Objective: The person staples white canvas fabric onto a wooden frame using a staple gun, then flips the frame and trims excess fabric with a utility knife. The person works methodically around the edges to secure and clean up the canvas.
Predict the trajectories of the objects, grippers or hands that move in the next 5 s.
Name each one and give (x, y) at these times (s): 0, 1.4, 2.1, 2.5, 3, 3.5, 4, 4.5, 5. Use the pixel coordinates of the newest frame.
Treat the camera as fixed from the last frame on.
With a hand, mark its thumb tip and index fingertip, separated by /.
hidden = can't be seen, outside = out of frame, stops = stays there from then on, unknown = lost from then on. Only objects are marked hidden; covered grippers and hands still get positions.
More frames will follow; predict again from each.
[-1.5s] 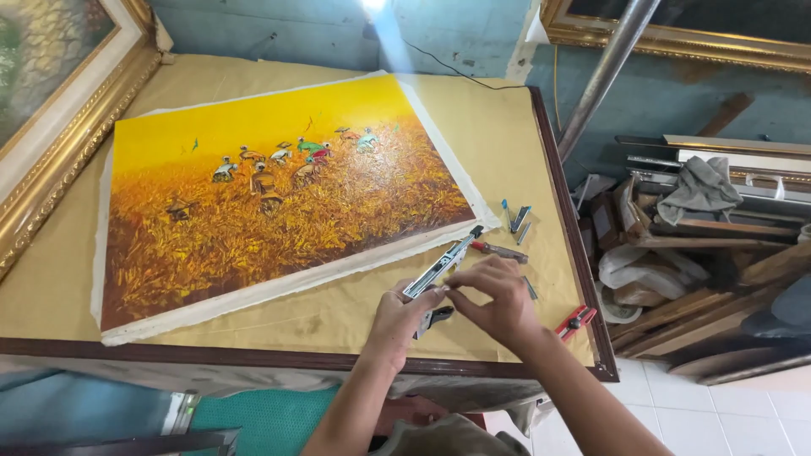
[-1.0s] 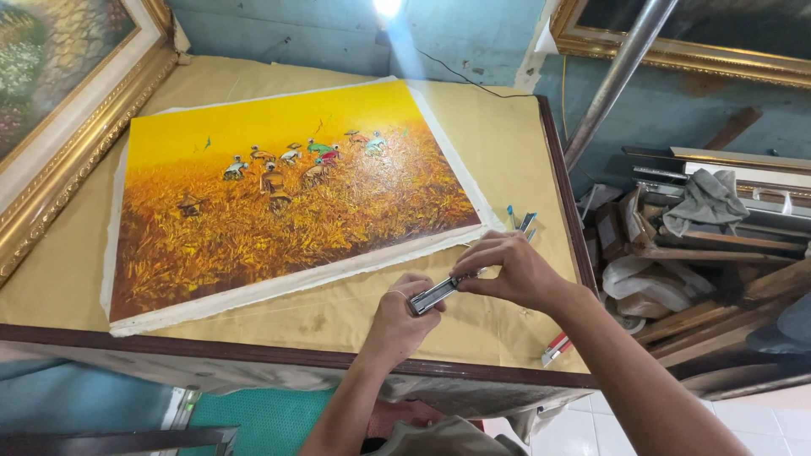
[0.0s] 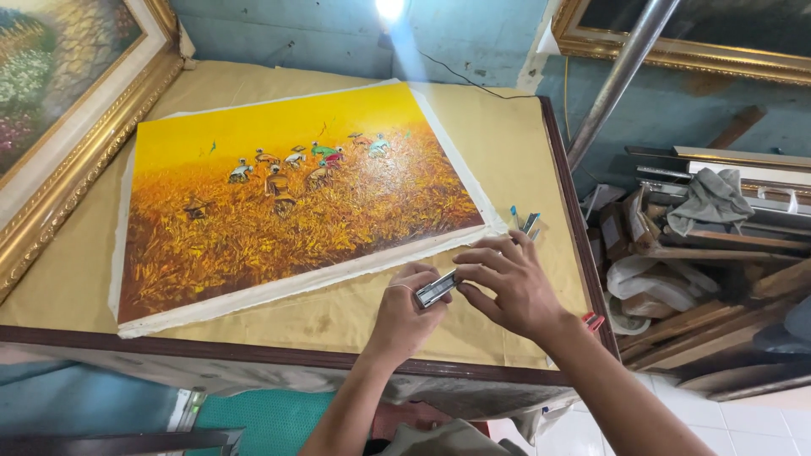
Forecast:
yellow harvest painting on stretched canvas: (298, 199) (298, 199) (300, 193) (288, 184) (287, 179) (282, 172) (294, 177) (299, 194) (298, 198)
metal staple gun: (437, 289) (432, 286) (433, 306) (433, 306) (433, 306) (433, 306) (433, 306) (458, 305) (495, 235)
left hand: (441, 306)/(450, 302) (375, 281)/(367, 277) (356, 287)/(359, 287) (362, 280)/(358, 268) (385, 239)/(385, 223) (390, 221)/(373, 192) (409, 212)/(383, 193) (422, 212)/(417, 218) (440, 208)/(441, 220)
right hand: (456, 285)/(453, 276) (425, 327)/(426, 307) (418, 243)/(420, 243) (428, 224)/(425, 229) (427, 201)/(417, 217) (399, 201)/(405, 236) (443, 294)/(456, 263) (479, 306)/(461, 297) (483, 268)/(489, 247)

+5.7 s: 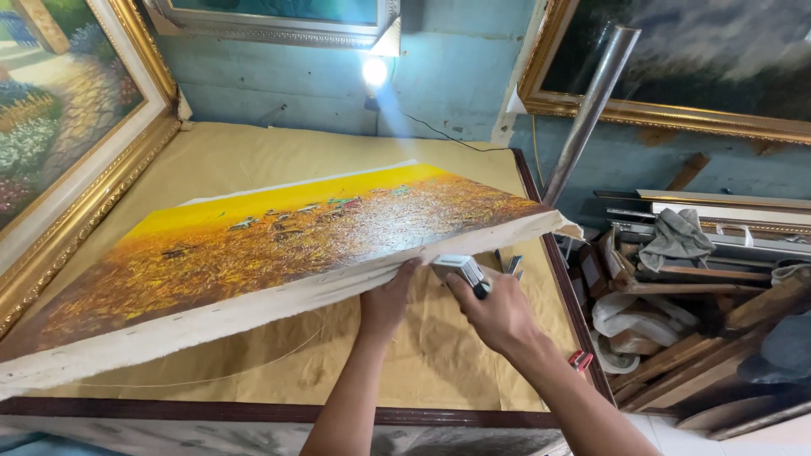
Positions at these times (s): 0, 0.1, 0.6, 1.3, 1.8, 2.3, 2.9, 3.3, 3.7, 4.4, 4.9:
yellow harvest painting on stretched canvas: (291, 247) (284, 243) (272, 239) (262, 234) (272, 240) (277, 231) (270, 243) (265, 244) (259, 231) (272, 245) (304, 228)
metal staple gun: (464, 272) (466, 292) (436, 336) (434, 341) (434, 341) (436, 340) (446, 273) (453, 280) (444, 338) (457, 348) (457, 348)
screwdriver with red and clear handle: (490, 298) (490, 298) (490, 298) (490, 298) (490, 298) (490, 298) (490, 298) (490, 298) (490, 298) (482, 296) (551, 260)
left hand: (417, 261)/(406, 250) (400, 261)/(389, 246) (369, 275)/(372, 297) (389, 278)/(387, 253) (399, 277)/(397, 279) (407, 253)/(400, 284) (424, 240)/(423, 258) (408, 260)/(401, 256) (374, 251)/(377, 259) (421, 255)/(428, 277) (457, 220)/(459, 234)
right hand: (446, 276)/(461, 304) (453, 294)/(466, 327) (423, 356)/(434, 332) (393, 246)/(399, 281) (397, 258)/(411, 279) (435, 374)/(444, 337) (431, 286)/(443, 280) (438, 282)/(445, 311) (437, 361)/(452, 335) (491, 309)/(490, 299) (526, 266)/(526, 262)

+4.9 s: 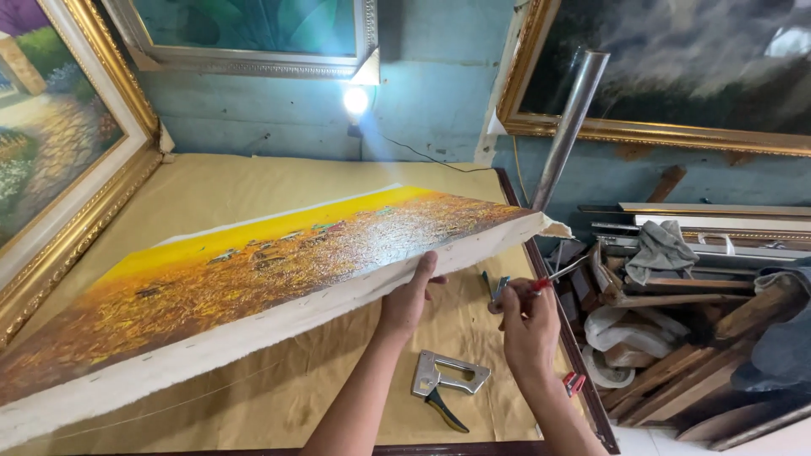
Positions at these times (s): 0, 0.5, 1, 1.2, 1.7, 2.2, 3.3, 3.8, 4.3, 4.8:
yellow harvest painting on stretched canvas: (281, 269) (275, 276) (271, 286) (271, 288) (260, 289) (257, 289) (292, 276) (288, 273) (289, 268) (283, 272)
screwdriver with red and clear handle: (535, 286) (457, 271) (455, 278) (478, 274) (470, 347) (476, 332) (592, 270) (559, 247) (537, 246) (513, 244)
left hand: (436, 253)/(441, 265) (443, 262)/(446, 273) (435, 261)/(438, 270) (432, 264)/(434, 273) (399, 276)/(408, 300) (417, 261)/(419, 292) (465, 250)/(464, 252) (449, 251)/(445, 252) (443, 252)/(441, 251) (436, 255)/(433, 253)
right hand: (510, 294)/(510, 289) (455, 257)/(457, 250) (449, 269)/(463, 261) (458, 270)/(463, 259) (467, 357)/(471, 333) (472, 340)/(480, 336) (574, 249)/(585, 247) (545, 234)/(549, 233) (519, 228)/(524, 233) (495, 230)/(500, 231)

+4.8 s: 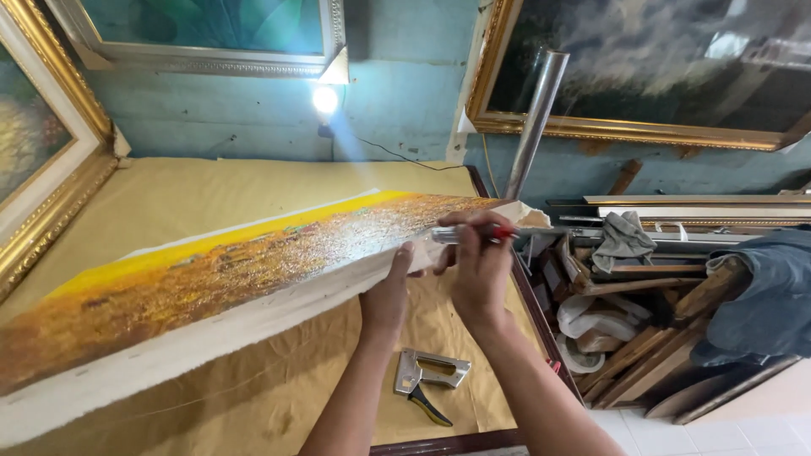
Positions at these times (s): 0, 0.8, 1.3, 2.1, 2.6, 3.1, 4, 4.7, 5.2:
yellow harvest painting on stretched canvas: (253, 276) (211, 283) (183, 290) (219, 274) (223, 275) (222, 279) (213, 279) (255, 267) (262, 266)
metal staple gun: (428, 375) (428, 375) (428, 375) (412, 374) (446, 302) (437, 298) (438, 380) stops
screwdriver with red and clear handle: (484, 234) (447, 338) (446, 341) (443, 354) (443, 354) (443, 354) (457, 336) (541, 231) (528, 233)
left hand: (411, 251)/(407, 250) (350, 287)/(333, 288) (308, 307)/(311, 312) (392, 285)/(392, 308) (416, 287)/(399, 267) (409, 285)/(393, 262) (386, 253)/(403, 275) (456, 240)/(433, 239) (449, 247)/(429, 237)
right hand: (467, 224)/(472, 224) (441, 336)/(450, 316) (379, 293)/(382, 307) (414, 423)/(427, 367) (429, 324)/(440, 303) (422, 294)/(438, 322) (458, 346)/(466, 346) (506, 234)/(510, 227) (486, 243)/(494, 239)

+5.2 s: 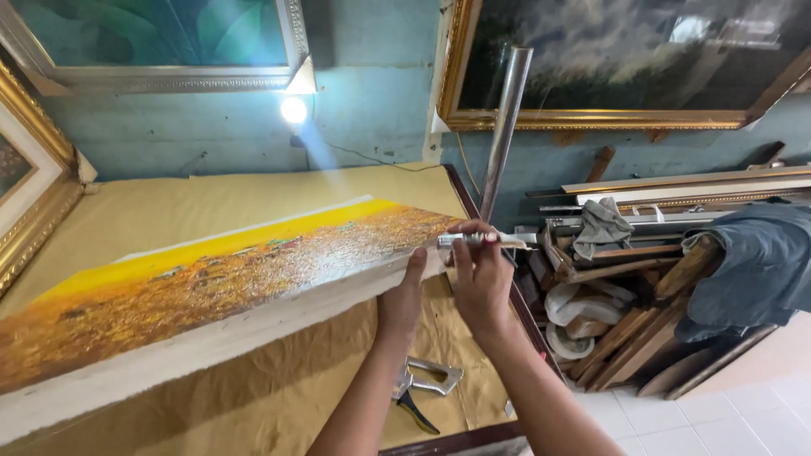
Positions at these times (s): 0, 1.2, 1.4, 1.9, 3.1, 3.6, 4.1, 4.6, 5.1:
yellow harvest painting on stretched canvas: (234, 285) (173, 311) (165, 309) (163, 313) (185, 301) (184, 298) (174, 300) (191, 298) (205, 297)
metal staple gun: (426, 381) (426, 381) (426, 381) (426, 381) (427, 311) (439, 329) (411, 379) (448, 388) (448, 388)
screwdriver with red and clear handle: (479, 239) (428, 341) hidden hidden hidden hidden (470, 354) stops
left hand: (424, 250)/(405, 241) (339, 306)/(333, 309) (333, 304)/(308, 314) (369, 318)/(358, 324) (400, 285)/(400, 279) (393, 283)/(388, 277) (387, 283)/(367, 271) (403, 269)/(388, 278) (412, 265)/(389, 290)
right hand: (459, 244)/(467, 239) (400, 350)/(406, 331) (372, 299)/(370, 336) (365, 320)/(387, 350) (427, 325)/(427, 319) (439, 334)/(432, 323) (400, 405)/(411, 389) (405, 283)/(407, 262) (405, 282)/(413, 284)

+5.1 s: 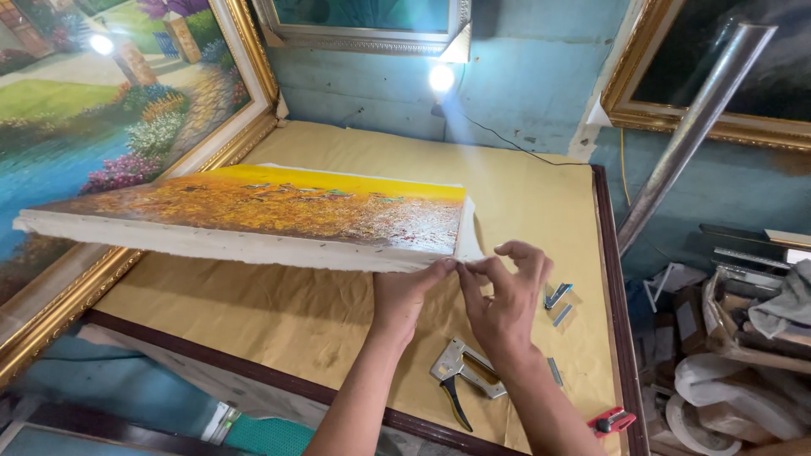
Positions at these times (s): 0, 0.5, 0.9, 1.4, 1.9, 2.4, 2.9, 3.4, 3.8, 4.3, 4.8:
metal staple gun: (464, 370) (464, 370) (464, 370) (464, 370) (464, 370) (455, 359) (490, 313) (476, 310) (474, 305) (473, 300) (497, 302)
left hand: (465, 244)/(440, 262) (459, 255)/(439, 243) (451, 257)/(437, 253) (463, 255)/(447, 261) (474, 252)/(454, 257) (449, 267)/(442, 242) (447, 273)/(440, 243) (453, 275)/(424, 230) (452, 276)/(432, 236) (422, 242)/(420, 252) (418, 241)/(412, 242)
right hand: (465, 263)/(471, 267) (461, 275)/(474, 262) (465, 274)/(471, 261) (467, 279)/(461, 283) (454, 310)/(456, 274) (452, 366)/(480, 374) (514, 285)/(479, 290) (487, 268)/(466, 283) (497, 267)/(457, 283) (502, 269)/(482, 288) (525, 262)/(493, 290)

